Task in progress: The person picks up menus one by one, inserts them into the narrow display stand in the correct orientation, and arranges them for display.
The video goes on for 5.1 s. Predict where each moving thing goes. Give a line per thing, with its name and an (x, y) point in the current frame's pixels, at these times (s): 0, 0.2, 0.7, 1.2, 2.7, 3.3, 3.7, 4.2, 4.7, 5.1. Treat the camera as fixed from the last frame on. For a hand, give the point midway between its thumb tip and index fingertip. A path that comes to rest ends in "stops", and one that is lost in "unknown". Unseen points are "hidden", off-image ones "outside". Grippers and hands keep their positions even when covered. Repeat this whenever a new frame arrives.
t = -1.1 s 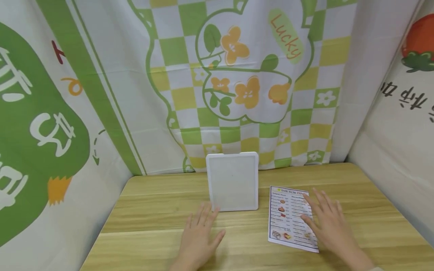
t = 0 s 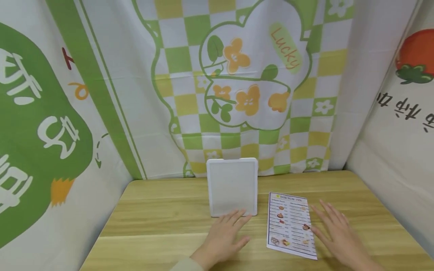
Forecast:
left hand: (243, 223) (248, 223) (261, 226) (266, 228) unknown
right hand: (303, 215) (304, 216) (304, 221) (302, 229) (299, 237) (299, 233) (299, 232) (301, 222) (302, 220) (303, 219)

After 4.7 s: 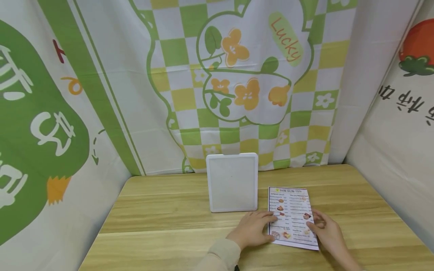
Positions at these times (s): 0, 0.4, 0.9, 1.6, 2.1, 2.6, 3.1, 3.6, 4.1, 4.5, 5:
printed dim sum menu sheet: (292, 217) (291, 217) (293, 217) (295, 216) (295, 212) (293, 209) (285, 206) (271, 203) (257, 199) (249, 194) (242, 184)
left hand: (269, 225) (264, 218) (264, 214) (266, 211) (265, 208) (263, 209) (255, 209) (242, 208) (227, 207) (221, 204) (215, 195)
right hand: (302, 214) (302, 214) (305, 213) (308, 214) (311, 213) (309, 215) (301, 212) (287, 206) (273, 201) (266, 196) (259, 186)

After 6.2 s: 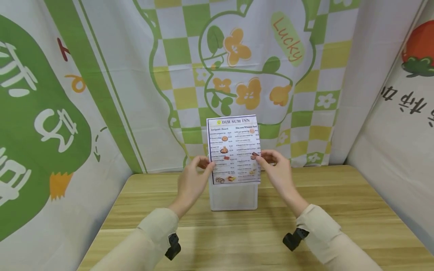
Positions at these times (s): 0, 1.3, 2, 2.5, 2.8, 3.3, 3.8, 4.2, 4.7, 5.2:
printed dim sum menu sheet: (234, 150) (233, 116) (231, 118) (231, 119) (231, 119) (229, 121) (230, 126) (230, 134) (231, 141) (232, 149)
left hand: (207, 162) (205, 128) (206, 129) (205, 130) (205, 130) (205, 133) (204, 136) (204, 136) (206, 141) (204, 140)
right hand: (251, 155) (249, 125) (248, 124) (247, 125) (247, 125) (246, 126) (246, 131) (246, 139) (244, 137) (244, 142)

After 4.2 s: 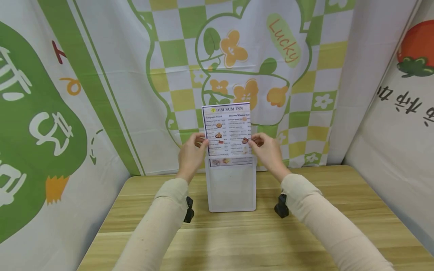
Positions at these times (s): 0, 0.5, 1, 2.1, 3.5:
printed dim sum menu sheet: (228, 135) (229, 142) (229, 150) (230, 164) (232, 178)
left hand: (201, 137) (203, 143) (202, 141) (204, 143) (206, 152)
right hand: (243, 140) (242, 139) (242, 144) (241, 147) (241, 149)

